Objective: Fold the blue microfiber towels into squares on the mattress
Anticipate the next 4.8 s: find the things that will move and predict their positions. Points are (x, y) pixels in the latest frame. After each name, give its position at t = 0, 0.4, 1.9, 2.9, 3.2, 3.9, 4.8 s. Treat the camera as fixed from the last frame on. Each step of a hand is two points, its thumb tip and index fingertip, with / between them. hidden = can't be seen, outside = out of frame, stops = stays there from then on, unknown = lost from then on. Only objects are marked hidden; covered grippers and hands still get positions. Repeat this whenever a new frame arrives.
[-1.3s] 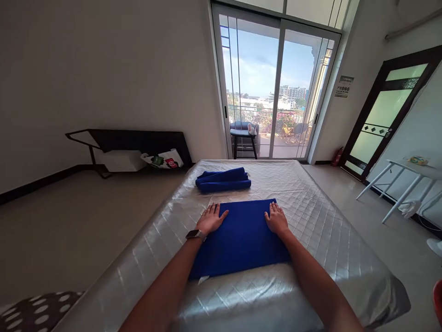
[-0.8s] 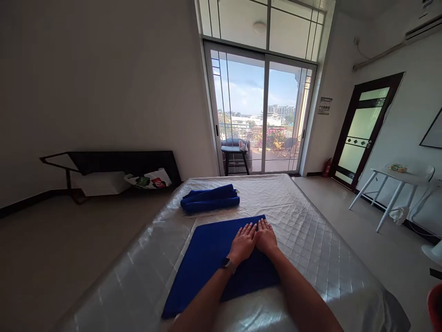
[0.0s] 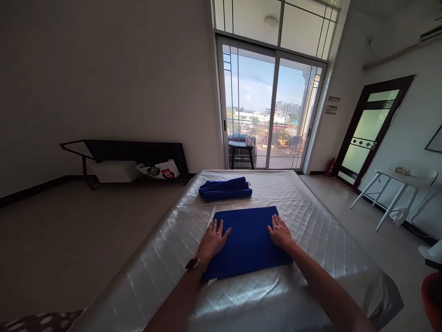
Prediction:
left hand: (229, 229)/(222, 221) (230, 227)/(222, 220) (264, 216)/(264, 209) (226, 216)/(223, 209) (265, 217)/(264, 207) (226, 223)/(220, 216) (254, 226)/(253, 216)
right hand: (268, 224)/(272, 215) (268, 225)/(272, 216) (267, 213)/(268, 206) (267, 213)/(269, 205) (267, 214)/(268, 206) (268, 216)/(267, 207) (268, 227)/(271, 217)

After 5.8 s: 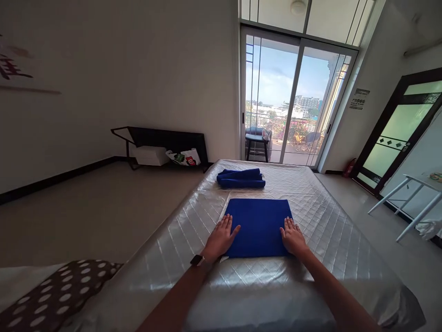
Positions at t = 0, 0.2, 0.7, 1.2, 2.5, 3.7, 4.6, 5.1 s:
left hand: (237, 227)/(231, 216) (237, 227)/(231, 216) (268, 236)/(266, 223) (247, 243)/(245, 228) (231, 250)/(227, 233) (240, 216)/(233, 207) (235, 218)/(230, 210) (280, 209)/(278, 203)
right hand: (280, 227)/(284, 218) (282, 235)/(286, 224) (282, 235)/(285, 224) (282, 235)/(285, 224) (278, 225)/(283, 216) (278, 214)/(282, 207) (273, 206)/(279, 199) (278, 209)/(278, 200)

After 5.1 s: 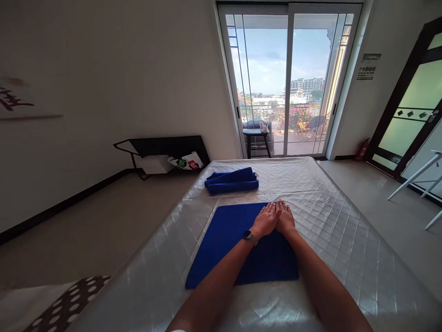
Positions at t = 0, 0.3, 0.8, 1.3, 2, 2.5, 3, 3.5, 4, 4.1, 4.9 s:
left hand: (277, 213)/(275, 205) (247, 214)/(244, 206) (229, 214)/(223, 207) (230, 214)/(224, 206) (230, 213)/(222, 206) (277, 220)/(277, 209) (234, 222)/(228, 212) (234, 220)/(228, 211) (234, 221)/(226, 211) (239, 220)/(230, 210) (229, 233)/(225, 221)
right hand: (275, 212)/(276, 201) (273, 209)/(277, 200) (274, 208)/(278, 200) (275, 215)/(280, 205) (274, 216)/(279, 206) (275, 219)/(277, 207) (274, 216)/(279, 206) (275, 218)/(280, 207) (272, 221)/(279, 209) stops

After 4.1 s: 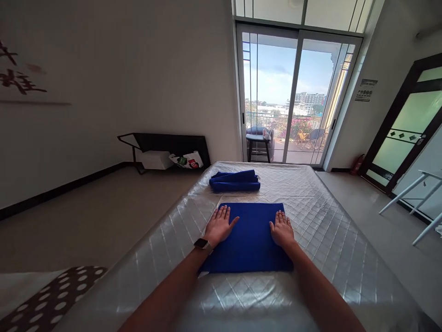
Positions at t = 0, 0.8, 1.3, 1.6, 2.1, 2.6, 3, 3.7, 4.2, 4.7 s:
left hand: (240, 218)/(232, 208) (230, 229)/(226, 218) (230, 227)/(225, 217) (230, 227)/(224, 216) (278, 238)/(276, 225) (220, 249)/(226, 236) (223, 250)/(225, 235) (263, 256)/(263, 236) (216, 262)/(220, 245) (198, 270)/(204, 267)
right hand: (271, 221)/(277, 212) (272, 221)/(278, 212) (275, 228)/(280, 218) (274, 235)/(280, 223) (275, 237)/(279, 223) (273, 235)/(279, 222) (274, 249)/(280, 234) (273, 253)/(279, 237) (273, 253)/(279, 237) (287, 267)/(281, 272)

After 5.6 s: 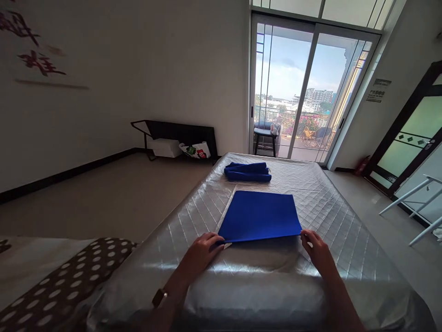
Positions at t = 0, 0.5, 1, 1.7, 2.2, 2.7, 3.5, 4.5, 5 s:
blue microfiber towel: (260, 216) (263, 215) (270, 223) (313, 240) (303, 177) (296, 174) stops
blue microfiber towel: (248, 171) (248, 171) (248, 171) (248, 171) (248, 171) (248, 171) (247, 170) (255, 165) (266, 162)
left hand: (224, 242)/(225, 242) (221, 240)/(224, 239) (219, 244)/(222, 238) (229, 199)/(235, 192) (273, 148)/(271, 151) (277, 181)/(277, 183) (262, 177)/(265, 176) (250, 157)/(252, 161) (258, 157)/(264, 157)
right hand: (302, 235)/(297, 234) (304, 237)/(300, 232) (324, 238)/(317, 230) (395, 221)/(386, 210) (340, 153)/(336, 156) (322, 183)/(318, 184) (323, 191)/(319, 189) (324, 189)/(320, 189) (301, 170)/(299, 170)

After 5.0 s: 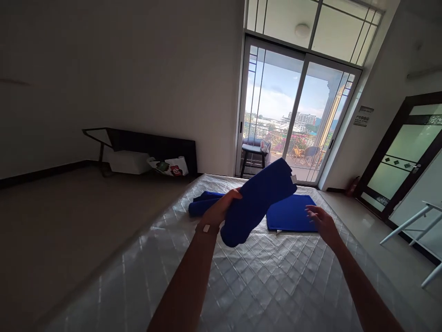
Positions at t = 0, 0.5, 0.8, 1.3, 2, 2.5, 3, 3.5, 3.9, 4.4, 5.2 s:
blue microfiber towel: (258, 201) (279, 225) (295, 270) (288, 273) (286, 266) outside hidden (279, 316) (266, 284) (265, 319) (255, 325)
left hand: (244, 194)/(253, 191) (278, 206)/(280, 200) (296, 211)/(294, 208) (286, 223)/(286, 219) (256, 213)/(258, 222) outside unknown
right hand: (309, 211)/(305, 208) (291, 201)/(294, 205) (278, 225)/(282, 227) (272, 234)/(276, 240) (298, 223)/(279, 221) (435, 233)/(400, 224) unknown

